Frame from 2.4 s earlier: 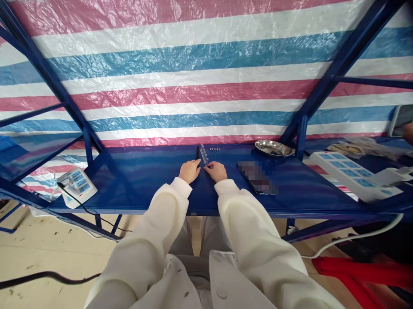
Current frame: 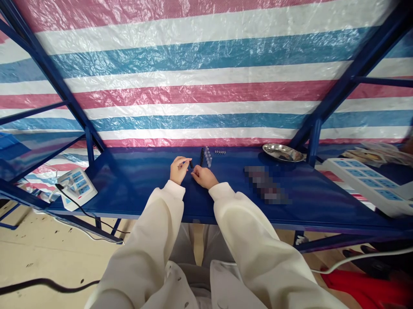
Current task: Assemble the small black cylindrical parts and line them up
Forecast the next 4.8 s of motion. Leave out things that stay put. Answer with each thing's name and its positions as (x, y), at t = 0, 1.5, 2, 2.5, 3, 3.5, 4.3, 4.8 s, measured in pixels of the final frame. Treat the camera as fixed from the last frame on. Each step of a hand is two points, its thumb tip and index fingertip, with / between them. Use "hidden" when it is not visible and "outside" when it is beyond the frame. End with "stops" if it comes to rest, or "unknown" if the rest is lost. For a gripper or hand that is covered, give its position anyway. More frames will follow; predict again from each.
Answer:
black cylindrical wand cap: (188, 163) (171, 156) (147, 160) (151, 160) stops
black cylindrical wand cap: (201, 160) (201, 160) (201, 160) (201, 160) (201, 160) (201, 160) (192, 163) (190, 162)
small clear vial: (192, 170) (172, 158) (149, 165) (151, 163) stops
left hand: (190, 160)/(192, 160) (173, 160)/(172, 161) (150, 166)/(149, 167) (153, 164)/(151, 165) (153, 164)/(148, 163) (197, 174)/(202, 163) (195, 162)/(196, 162) (193, 161)/(194, 160)
right hand: (193, 173)/(193, 174) (199, 165)/(197, 161) (209, 160)/(206, 157) (212, 159)/(210, 156) (214, 168)/(214, 164) (209, 168)/(211, 167) (208, 167)/(208, 168) (204, 168)/(205, 170)

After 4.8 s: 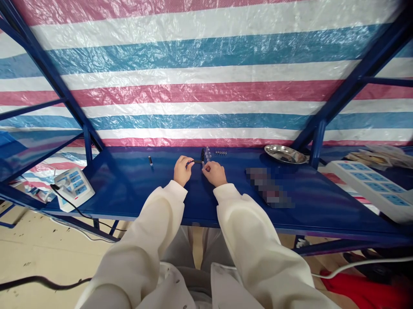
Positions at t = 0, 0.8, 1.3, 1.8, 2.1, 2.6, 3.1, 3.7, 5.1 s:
black cylindrical wand cap: (190, 163) (193, 168) (196, 168) (157, 157) (156, 159) (155, 159) (155, 159) hidden (154, 159)
black cylindrical wand cap: (203, 157) (203, 157) (203, 157) (203, 157) (203, 157) (203, 157) (203, 157) (203, 157) (186, 163)
small clear vial: (206, 166) (200, 167) (200, 169) (158, 162) (157, 163) (156, 164) (156, 164) hidden (155, 164)
left hand: (193, 161)/(194, 161) (199, 166)/(200, 165) (197, 168)/(198, 168) (156, 155)/(157, 155) (153, 157)/(155, 156) (152, 156)/(154, 157) (152, 156)/(154, 157) (175, 152)/(178, 145) (188, 162)/(189, 162)
right hand: (204, 169)/(205, 171) (204, 169)/(203, 169) (200, 172)/(201, 172) (197, 170)/(196, 169) (198, 170)/(197, 169) (199, 169)/(197, 170) (200, 166)/(199, 168) (212, 162)/(211, 163) (208, 164)/(209, 165)

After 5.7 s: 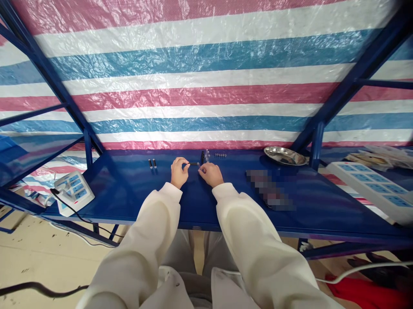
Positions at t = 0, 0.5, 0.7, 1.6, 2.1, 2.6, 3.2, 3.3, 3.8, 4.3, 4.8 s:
black cylindrical wand cap: (187, 165) (191, 163) (192, 165) (191, 169) (192, 170) (189, 165) (159, 162) stops
small clear vial: (199, 166) (198, 166) (198, 167) (198, 168) (198, 170) (193, 168) (159, 167) stops
left hand: (188, 164)/(188, 165) (192, 164)/(194, 159) (194, 167)/(197, 161) (194, 168)/(195, 168) (195, 170)/(196, 169) (187, 164)/(187, 165) (154, 158)/(157, 160) (154, 158)/(157, 160) (155, 158)/(157, 159) (157, 160)/(158, 160) (182, 162)/(187, 152)
right hand: (200, 170)/(201, 172) (200, 170)/(201, 172) (201, 169)/(201, 172) (200, 170)/(200, 172) (200, 171)/(202, 175) (196, 171)/(194, 167) (197, 172)/(195, 169) (197, 172)/(195, 169) (197, 171)/(195, 169) (198, 171)/(195, 169) (206, 169)/(204, 169)

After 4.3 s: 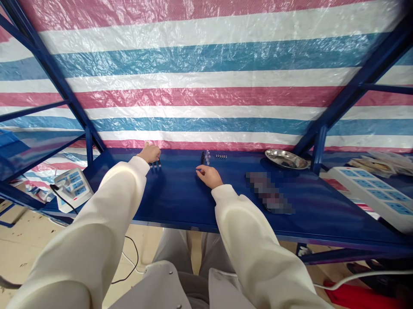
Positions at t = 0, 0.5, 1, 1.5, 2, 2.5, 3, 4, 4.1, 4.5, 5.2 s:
black cylindrical wand cap: (203, 159) (203, 159) (203, 159) (196, 161) (184, 166) (183, 163) (186, 163) (190, 167) (190, 167) (191, 168) (194, 162)
small clear vial: (208, 160) (208, 160) (208, 160) (208, 160) (208, 160) (198, 160) (199, 163) stops
left hand: (157, 159)/(158, 159) (182, 162)/(187, 152) (199, 168)/(203, 157) (196, 164)/(196, 164) (187, 165)/(187, 166) (184, 163)/(184, 164) (185, 164)/(185, 164) (194, 168)/(191, 167) (195, 168)/(191, 168) (196, 169)/(194, 168) (190, 161)/(191, 163)
right hand: (197, 171)/(195, 169) (206, 170)/(204, 169) (207, 171)/(205, 166) (203, 170)/(204, 164) (203, 168)/(204, 163) (200, 165)/(199, 166) (205, 160)/(205, 163) (200, 162)/(202, 165) (199, 162)/(202, 166) (201, 162)/(202, 165) (201, 163)/(198, 163)

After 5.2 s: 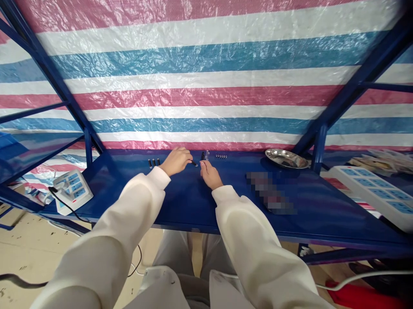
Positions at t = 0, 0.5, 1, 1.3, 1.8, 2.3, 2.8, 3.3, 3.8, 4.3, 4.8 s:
black cylindrical wand cap: (194, 162) (163, 161) stops
black cylindrical wand cap: (203, 156) (203, 156) (203, 156) (203, 156) (203, 156) (203, 156) (203, 156) (197, 159) (186, 165) stops
small clear vial: (197, 166) (164, 166) stops
left hand: (190, 161)/(191, 163) (161, 158)/(162, 161) (161, 157)/(162, 160) (161, 157)/(163, 160) (160, 157)/(164, 159) (184, 155)/(188, 150) (200, 164)/(204, 153) (197, 159)/(198, 159) (189, 164)/(187, 165) stops

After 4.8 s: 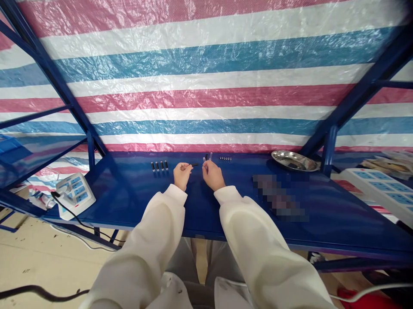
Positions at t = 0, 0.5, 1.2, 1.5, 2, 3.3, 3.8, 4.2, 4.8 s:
black cylindrical wand cap: (189, 167) (193, 166) (198, 170) (198, 171) (197, 172) (198, 169) (181, 160) (173, 161) (171, 163)
small clear vial: (205, 160) (203, 165) (205, 166) (204, 168) (203, 171) (203, 170) (182, 163) (174, 166) (172, 168)
left hand: (191, 165)/(189, 166) (193, 164)/(192, 167) (202, 169)/(200, 171) (202, 168)/(200, 171) (203, 169)/(201, 172) (200, 167)/(199, 169) (181, 158)/(184, 159) (172, 161)/(175, 162) (167, 161)/(172, 162)
right hand: (204, 168)/(201, 166) (209, 159)/(206, 164) (214, 157)/(208, 160) (212, 158)/(203, 159) (213, 158)/(205, 156) (210, 159)/(200, 160) (208, 159)/(204, 155) (206, 161)/(202, 157) (205, 161)/(200, 159)

